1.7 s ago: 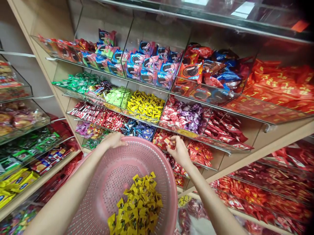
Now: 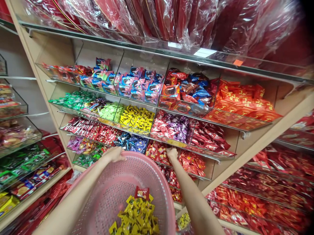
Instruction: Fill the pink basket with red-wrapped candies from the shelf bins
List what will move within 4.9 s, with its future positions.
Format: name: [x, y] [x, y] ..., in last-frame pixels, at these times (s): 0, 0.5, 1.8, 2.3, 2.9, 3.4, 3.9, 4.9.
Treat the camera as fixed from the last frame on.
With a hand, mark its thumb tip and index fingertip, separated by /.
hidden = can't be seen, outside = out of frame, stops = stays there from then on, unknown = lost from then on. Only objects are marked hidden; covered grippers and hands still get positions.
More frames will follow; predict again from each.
pink plastic basket: [122, 197] [115, 207] [117, 205] [117, 207] [116, 213] [117, 207] [117, 202] [116, 205]
red-wrapped candy: hidden [167, 165] [136, 182] [136, 181] [140, 181] [133, 184] [136, 183] [133, 183]
red-wrapped candy: hidden hidden hidden [163, 159] [124, 191] [124, 196] stops
right hand: [166, 149]/[167, 150] [174, 165]/[176, 167] [162, 153]/[170, 153] [163, 156]/[168, 161] [126, 197]/[127, 187] [127, 192]/[129, 180] [166, 161]/[161, 153] [142, 188]/[136, 179]

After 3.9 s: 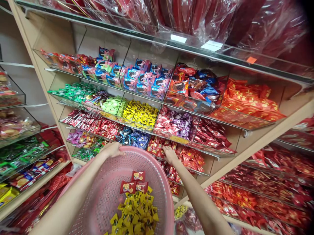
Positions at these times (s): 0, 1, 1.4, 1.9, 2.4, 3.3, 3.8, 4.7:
pink plastic basket: [121, 194] [119, 197] [118, 193] [120, 194] [119, 189] [119, 175] [121, 180] [125, 190]
red-wrapped candy: [138, 176] [136, 176] [135, 176] [135, 179] [133, 179] [128, 177] [128, 182] [133, 174]
red-wrapped candy: [128, 187] [127, 187] [126, 187] [125, 191] [123, 191] [122, 188] [122, 193] [128, 187]
red-wrapped candy: hidden [142, 177] [141, 187] [141, 191] [139, 191] [136, 188] [136, 193] hidden
red-wrapped candy: hidden hidden hidden [152, 146] [160, 149] [136, 177] [137, 181] hidden
left hand: [125, 154]/[121, 152] [125, 154]/[120, 152] [124, 154]/[119, 153] [125, 157]/[121, 155] [123, 157]/[119, 155] [117, 156]/[114, 154] [118, 159]/[114, 157] [128, 156]/[124, 153]
right hand: [167, 156]/[162, 148] [144, 181]/[139, 173] [147, 171]/[145, 162] [150, 147]/[154, 151] [159, 150]/[160, 153] [152, 154]/[149, 155] [152, 147]/[153, 141] [134, 182]/[132, 174]

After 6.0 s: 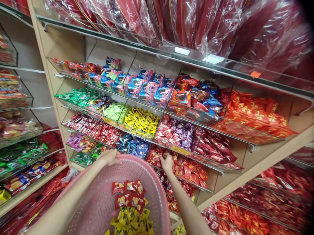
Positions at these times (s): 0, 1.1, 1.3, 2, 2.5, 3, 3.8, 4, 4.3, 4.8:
pink plastic basket: [117, 198] [113, 213] [112, 212] [109, 210] [110, 211] [110, 214] [110, 210] [107, 213] [106, 216] [111, 216]
red-wrapped candy: [165, 155] [121, 178] [118, 185] [116, 184] [117, 183] [116, 185] hidden hidden hidden hidden
red-wrapped candy: hidden hidden hidden [158, 157] [134, 176] [122, 194] [121, 195] [119, 195] [118, 196] hidden
red-wrapped candy: hidden hidden hidden hidden hidden hidden hidden hidden [164, 160] [128, 183]
left hand: [122, 162]/[118, 160] [122, 164]/[118, 161] [120, 164]/[115, 161] [117, 163]/[112, 161] [118, 162]/[113, 160] [118, 163]/[112, 161] [119, 163]/[113, 161] [116, 164]/[110, 161] [116, 164]/[109, 162] [121, 164]/[115, 162]
right hand: [161, 155]/[163, 154] [127, 173]/[128, 178] [130, 173]/[130, 173] [157, 158]/[155, 159] [142, 171]/[141, 175] [128, 186]/[129, 191] [153, 160]/[162, 156] [154, 161]/[162, 155] [162, 162]/[168, 157] [130, 191]/[127, 174]

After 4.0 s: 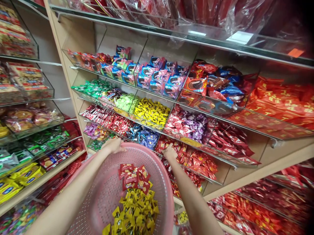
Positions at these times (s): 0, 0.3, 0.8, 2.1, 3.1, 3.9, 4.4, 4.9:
pink plastic basket: [121, 191] [120, 193] [125, 193] [121, 184] [119, 188] [121, 192] [121, 194] [121, 195]
red-wrapped candy: hidden [172, 150] [138, 168] [137, 166] [138, 166] hidden hidden hidden
right hand: [162, 150]/[170, 146] [170, 152]/[177, 147] [140, 175]/[137, 160] unknown

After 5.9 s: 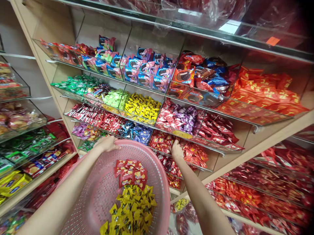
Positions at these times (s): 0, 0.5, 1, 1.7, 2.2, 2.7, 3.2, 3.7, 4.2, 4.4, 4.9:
red-wrapped candy: hidden [175, 144] [163, 153] [143, 155] [129, 159] [112, 189] [108, 200] [105, 192] [129, 164] stops
right hand: [170, 147]/[175, 142] [176, 146]/[179, 141] [166, 152]/[169, 147] [142, 159]/[145, 149] [130, 158]/[126, 156] unknown

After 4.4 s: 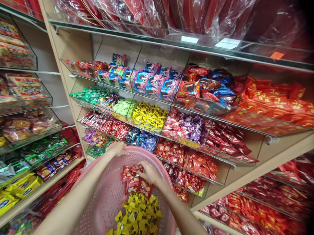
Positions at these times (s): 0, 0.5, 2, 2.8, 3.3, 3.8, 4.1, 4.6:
pink plastic basket: [125, 194] [125, 196] [123, 183] [122, 187] [122, 187] [123, 190] [121, 194] [122, 196]
red-wrapped candy: hidden hidden hidden hidden hidden hidden [170, 153] [152, 164]

